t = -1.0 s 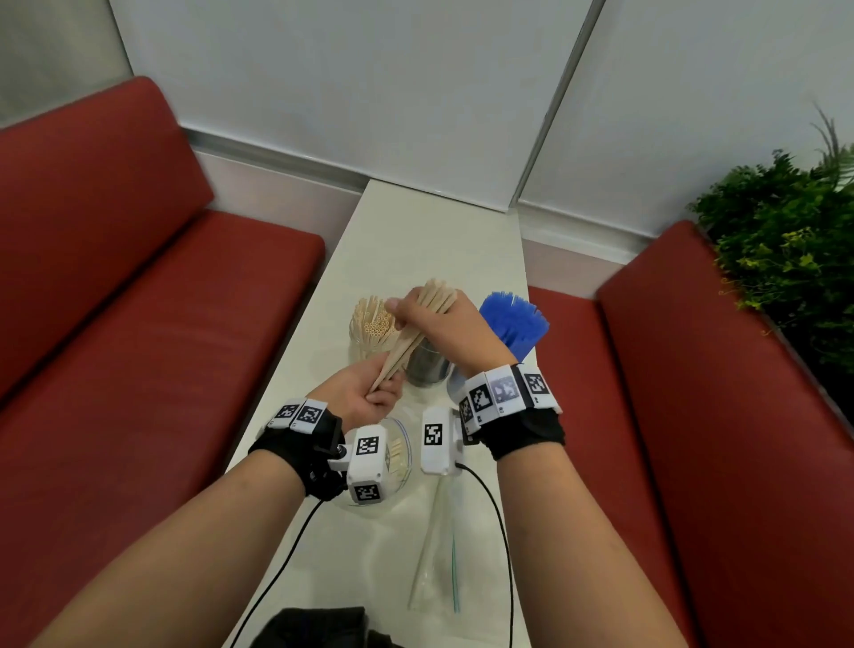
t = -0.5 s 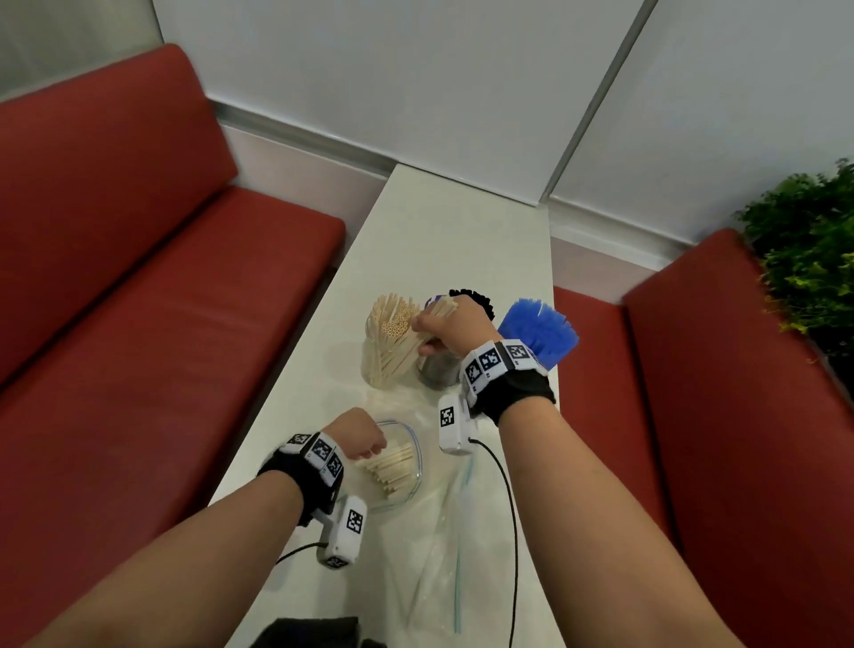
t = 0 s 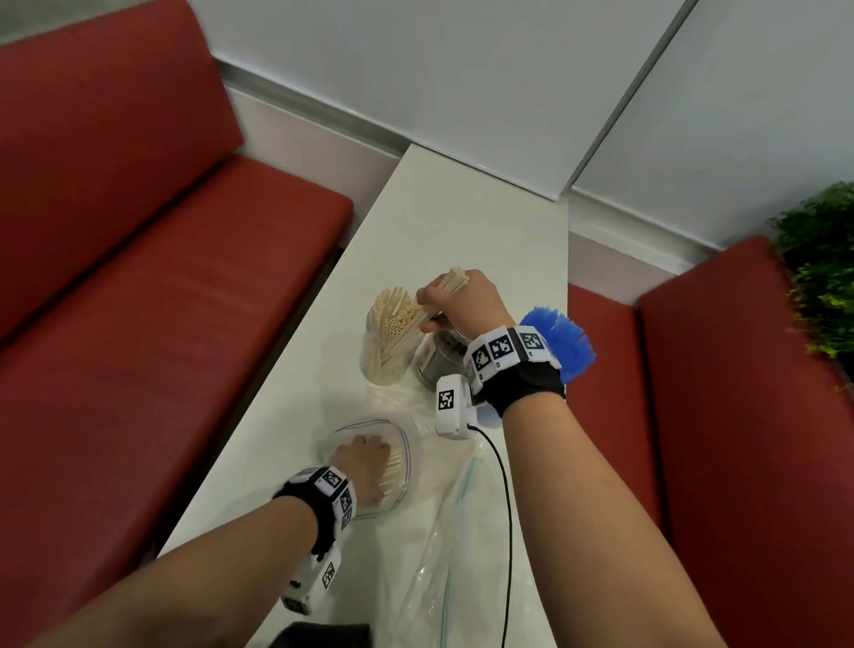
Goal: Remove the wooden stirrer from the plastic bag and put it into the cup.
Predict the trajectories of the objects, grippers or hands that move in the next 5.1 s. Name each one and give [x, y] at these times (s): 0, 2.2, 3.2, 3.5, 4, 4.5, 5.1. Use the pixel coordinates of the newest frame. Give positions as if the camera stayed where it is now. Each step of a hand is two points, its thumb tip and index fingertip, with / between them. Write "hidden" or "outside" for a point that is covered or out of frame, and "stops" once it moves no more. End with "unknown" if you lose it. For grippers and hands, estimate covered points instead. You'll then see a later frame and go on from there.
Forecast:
bunch of wooden stirrers: hidden hidden [529, 368] [488, 355] [434, 339] [412, 304] hidden
left hand: [384, 485]/[383, 447] [392, 380]/[384, 380] [498, 390]/[521, 403] [463, 368]/[471, 386] [382, 418]/[395, 430] [381, 483]/[384, 467] [385, 471]/[386, 444]
right hand: [421, 297]/[426, 302] [364, 415]/[369, 429] [496, 311]/[523, 324] [461, 316]/[490, 360] [430, 329]/[430, 329] [414, 288]/[410, 289] [402, 295]/[402, 266]

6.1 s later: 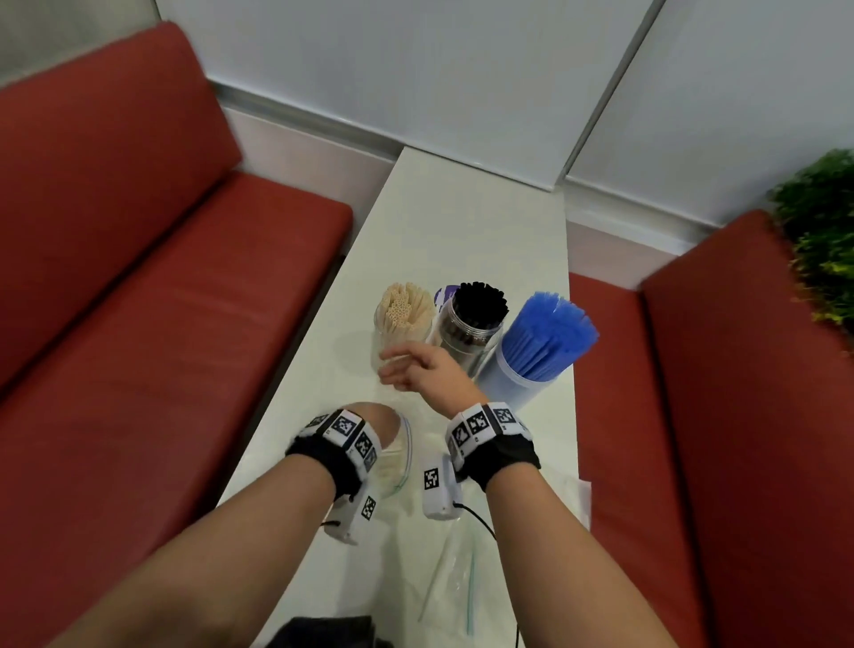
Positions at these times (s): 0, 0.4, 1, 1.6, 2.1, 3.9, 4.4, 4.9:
bunch of wooden stirrers: hidden [397, 391] [476, 278] [448, 330] [436, 348] hidden hidden hidden
left hand: [380, 431]/[379, 420] [378, 379]/[369, 374] [415, 342]/[443, 376] [437, 362]/[443, 375] [400, 376]/[409, 386] [400, 460]/[392, 447] unknown
right hand: [412, 377]/[383, 360] [363, 402]/[373, 415] [424, 249]/[460, 302] [410, 285]/[424, 284] [428, 343]/[432, 345] [377, 329]/[400, 285] [393, 403]/[368, 413] [382, 420]/[383, 434]

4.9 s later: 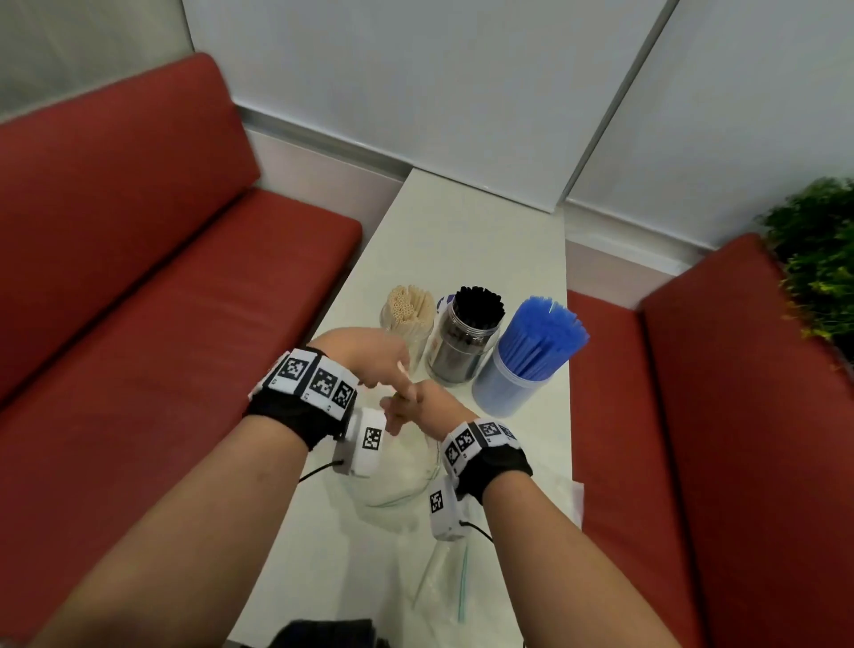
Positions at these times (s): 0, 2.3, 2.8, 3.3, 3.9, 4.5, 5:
bunch of wooden stirrers: [406, 379] [422, 314] hidden hidden hidden hidden hidden
single wooden stirrer: hidden hidden hidden hidden [407, 409] [409, 276] [419, 300]
clear zip plastic bag: [395, 470] hidden hidden [398, 429] [417, 445] [414, 439] [424, 426]
right hand: [383, 405]/[383, 418] [412, 308]/[420, 315] [394, 319]/[409, 287] [441, 383]/[438, 374] [482, 448]/[478, 442] [486, 468]/[478, 456] [482, 445]/[481, 434]

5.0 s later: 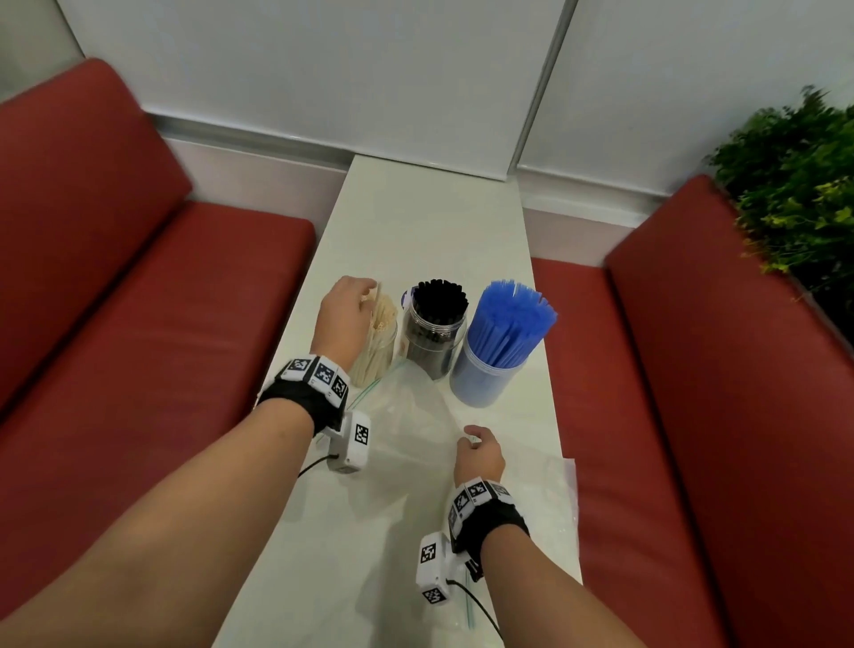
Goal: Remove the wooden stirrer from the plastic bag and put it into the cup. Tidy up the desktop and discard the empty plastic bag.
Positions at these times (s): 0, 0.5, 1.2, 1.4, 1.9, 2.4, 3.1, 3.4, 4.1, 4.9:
clear zip plastic bag: [404, 434] [401, 448] [396, 451] [394, 453] [399, 449] [431, 378] [483, 332] [517, 340] [461, 378] [495, 418]
left hand: [367, 298]/[373, 281] [397, 304]/[390, 285] [401, 288]/[412, 261] [416, 270]/[424, 238] [413, 315]/[390, 278] [401, 323]/[407, 346] [401, 335]/[419, 351] [463, 365]/[470, 348] [444, 279]/[445, 291] [402, 379]/[473, 399]
right hand: [466, 443]/[465, 431] [468, 452]/[461, 437] [461, 447]/[454, 433] [460, 448]/[453, 434] [465, 443]/[461, 428] [496, 344]/[496, 317] [570, 352]/[549, 367] [595, 363]/[563, 373] [521, 460]/[522, 463] [560, 423]/[556, 409]

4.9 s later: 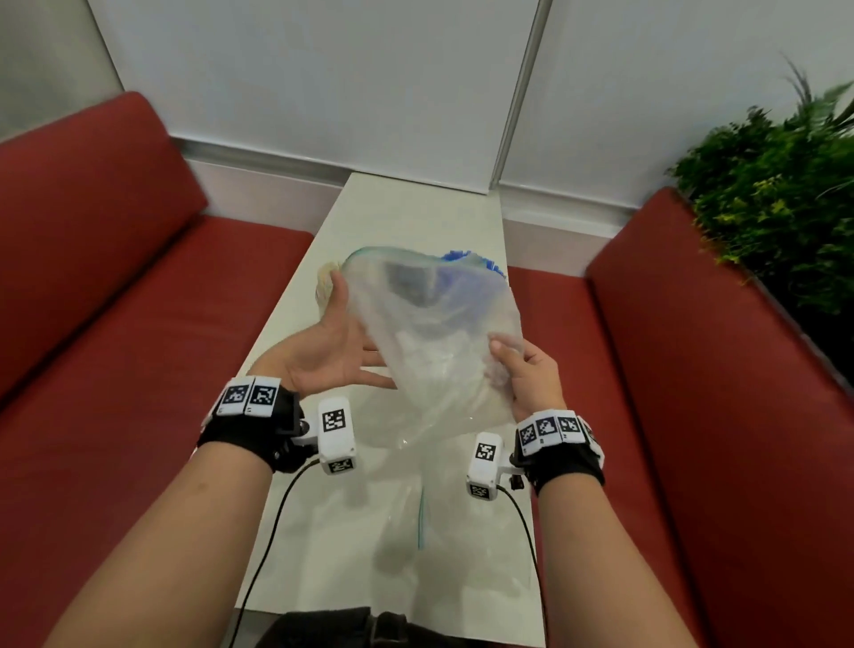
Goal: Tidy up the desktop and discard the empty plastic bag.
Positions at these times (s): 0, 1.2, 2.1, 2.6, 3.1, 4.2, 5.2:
clear zip plastic bag: [430, 334] [473, 390] [473, 386] [258, 368] [16, 402] [172, 521] hidden
clear zip plastic bag: [454, 514] [454, 514] [448, 470] [304, 408] [66, 422] hidden hidden
left hand: [339, 274]/[411, 316] [452, 270]/[477, 279] [437, 406]/[444, 391] [198, 350]/[258, 346] [19, 402]/[35, 388] [163, 552]/[171, 540] [338, 302]/[313, 257]
right hand: [492, 348]/[490, 339] [491, 393]/[494, 389] [479, 430]/[478, 414] [307, 343]/[289, 330] [37, 420]/[13, 391] [184, 508]/[192, 499] [417, 348]/[452, 346]

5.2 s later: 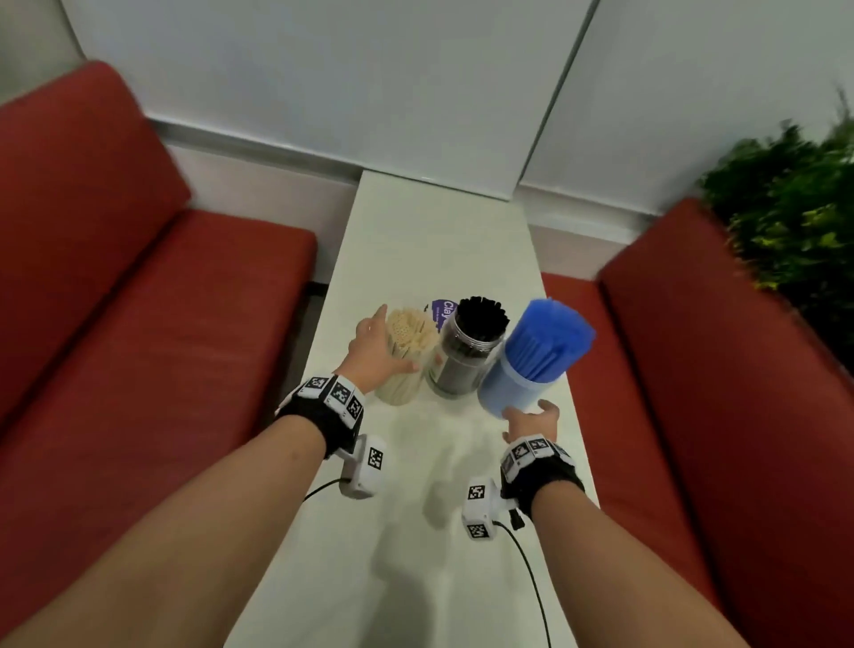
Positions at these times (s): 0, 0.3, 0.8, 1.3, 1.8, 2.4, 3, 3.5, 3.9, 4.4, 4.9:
clear cup of wooden stirrers: [404, 354] [409, 352] [418, 309] [423, 286] stops
clear jar of black straws: [466, 347] [466, 347] [466, 347] [466, 347] [466, 347] [478, 299] [481, 268] stops
cup of blue straws: [534, 358] [534, 357] [532, 305] [523, 284] stops
left hand: [421, 368]/[381, 309] [437, 364]/[382, 307] [438, 313]/[399, 270] [440, 288]/[401, 251] [446, 373]/[434, 354] [460, 316]/[452, 310] [469, 307]/[464, 318] [546, 210]/[526, 206] [546, 235]/[527, 227] [551, 242]/[539, 238] [548, 217]/[536, 210]
right hand: [502, 411]/[533, 404] [509, 371]/[564, 360] [509, 310]/[541, 303] [501, 290]/[539, 279] [482, 386]/[505, 349] [485, 323]/[491, 310] [498, 330]/[499, 319] [530, 279]/[571, 253] [526, 268]/[566, 235] [522, 282]/[546, 249] [551, 266]/[598, 231]

